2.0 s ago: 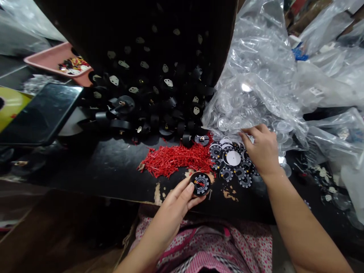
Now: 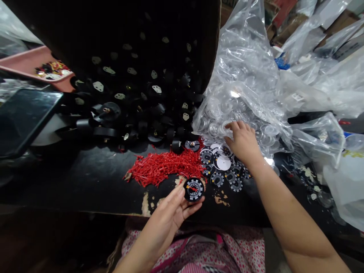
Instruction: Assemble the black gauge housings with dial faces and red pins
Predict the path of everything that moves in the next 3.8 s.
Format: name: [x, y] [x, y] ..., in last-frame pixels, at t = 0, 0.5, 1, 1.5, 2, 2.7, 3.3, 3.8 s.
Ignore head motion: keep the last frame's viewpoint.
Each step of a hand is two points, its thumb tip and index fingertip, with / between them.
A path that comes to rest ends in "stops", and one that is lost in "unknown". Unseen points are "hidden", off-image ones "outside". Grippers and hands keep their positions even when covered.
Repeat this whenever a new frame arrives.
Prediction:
black gauge housing with dial and red pin: [194, 190] [192, 185] [197, 203] [73, 248] hidden hidden hidden hidden
black gauge housing: [177, 146] [177, 146] [177, 146] [177, 146] [175, 145] [177, 194] [190, 186] [197, 192]
black printed dial face: hidden hidden hidden hidden hidden hidden [210, 187] [201, 195]
clear round plastic cover: hidden [192, 184] [198, 204] hidden hidden hidden hidden hidden
left hand: [184, 185]/[193, 179] [183, 181]/[192, 182] [202, 206]/[204, 185] [96, 248]/[92, 224] [174, 147]/[175, 133] [166, 187]/[176, 184] [182, 184]/[190, 175] [195, 196]/[198, 181]
right hand: [227, 135]/[225, 127] [195, 197]/[188, 186] [202, 177]/[203, 194] [185, 187]/[183, 197] [221, 173]/[220, 162] [239, 160]/[233, 154] [213, 181]/[209, 179] [203, 188]/[206, 192]

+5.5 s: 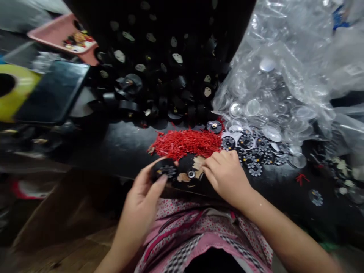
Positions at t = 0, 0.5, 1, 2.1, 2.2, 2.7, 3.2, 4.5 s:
black gauge housing: [164, 171] [173, 146] hidden [206, 164] [211, 166] [211, 168] [210, 176] [211, 165]
black printed dial face: [167, 173] [174, 146] hidden [207, 165] [212, 167] [213, 170] hidden [211, 165]
red pointer pin: hidden hidden hidden [216, 172] [211, 172] [214, 173] hidden [211, 165]
left hand: [162, 174]/[162, 161] [180, 145]/[177, 136] unknown
right hand: [202, 166]/[205, 168] [304, 185]/[301, 186] [224, 154]/[223, 156] [221, 170]/[221, 176] [220, 172]/[219, 179] [220, 175]/[220, 183] [218, 180]/[222, 192] [239, 131]/[238, 122]

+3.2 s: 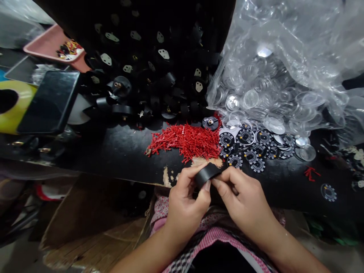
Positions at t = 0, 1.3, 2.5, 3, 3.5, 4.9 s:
black gauge housing: [208, 175] [209, 164] hidden hidden hidden hidden
black gauge housing: hidden hidden hidden hidden [135, 96] [187, 170]
left hand: [209, 180]/[208, 168] [200, 159]/[210, 155] unknown
right hand: [216, 179]/[221, 192] [238, 126]/[237, 116] unknown

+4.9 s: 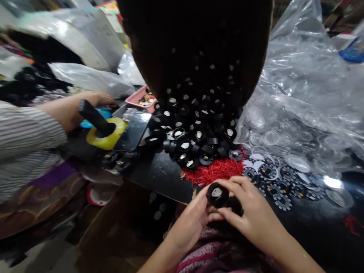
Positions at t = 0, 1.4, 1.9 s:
black gauge housing: [218, 195] [218, 187] [231, 191]
black printed dial face: hidden [244, 186] [233, 193]
left hand: [209, 196]/[217, 184] [209, 181]/[219, 176] [227, 194]/[227, 181]
right hand: [224, 208]/[217, 185] [245, 186]/[242, 174] [237, 187]/[239, 188]

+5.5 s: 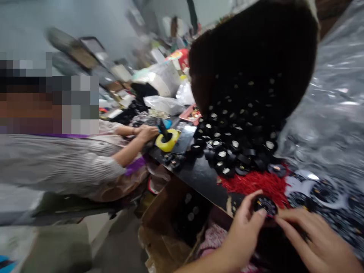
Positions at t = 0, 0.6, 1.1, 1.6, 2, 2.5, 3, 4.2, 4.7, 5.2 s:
black gauge housing: [265, 206] [265, 204] [269, 206] [264, 204] [269, 207] [272, 216] [270, 207] hidden hidden hidden
black gauge housing: hidden hidden hidden hidden hidden hidden hidden [213, 166] [255, 216] [256, 206]
black printed dial face: [266, 207] [267, 207] [271, 209] [266, 206] [269, 211] [273, 217] hidden hidden hidden hidden
clear round plastic cover: hidden hidden hidden hidden hidden [309, 167] [269, 203] hidden hidden hidden
left hand: [262, 209]/[259, 192] [270, 209]/[268, 199] [272, 213]/[271, 202] [267, 209]/[267, 197] [262, 204]/[266, 199] [275, 210]/[275, 206] [268, 201]/[275, 195] [220, 163]/[211, 156] [258, 216]/[255, 201] [250, 194]/[256, 195]
right hand: [279, 222]/[272, 221] [276, 211]/[278, 221] [279, 212]/[281, 224] [276, 213]/[278, 224] [277, 208]/[275, 217] [307, 169]/[313, 157] [282, 212]/[270, 198] [257, 214]/[261, 230] [267, 226]/[258, 205] [309, 194]/[307, 196]

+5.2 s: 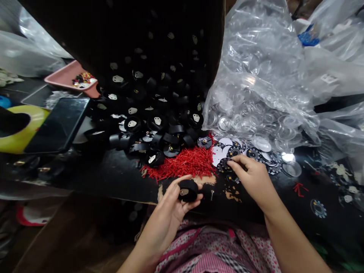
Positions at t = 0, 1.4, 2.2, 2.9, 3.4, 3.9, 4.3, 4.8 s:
black gauge housing: [188, 190] [204, 202] [189, 184] [196, 183] [194, 189] [196, 189] [201, 186] [202, 180]
black printed dial face: [226, 165] [207, 206] [189, 185] [198, 186] [198, 187] [197, 189] [203, 187] [203, 180]
red pointer pin: hidden hidden [201, 189] [198, 188] [200, 188] [201, 187] [203, 187] [202, 179]
left hand: [179, 181]/[188, 177] [205, 207]/[209, 192] [191, 185]/[196, 179] [199, 189]/[198, 176] [195, 194]/[197, 182] [192, 186]/[196, 177] [197, 187]/[199, 174] [192, 176]/[204, 175]
right hand: [230, 161]/[228, 163] [217, 201]/[212, 195] [204, 186]/[206, 189] [204, 188]/[205, 196] [201, 193]/[209, 206] [202, 186]/[201, 192] [223, 153]/[220, 154] [216, 170]/[207, 160]

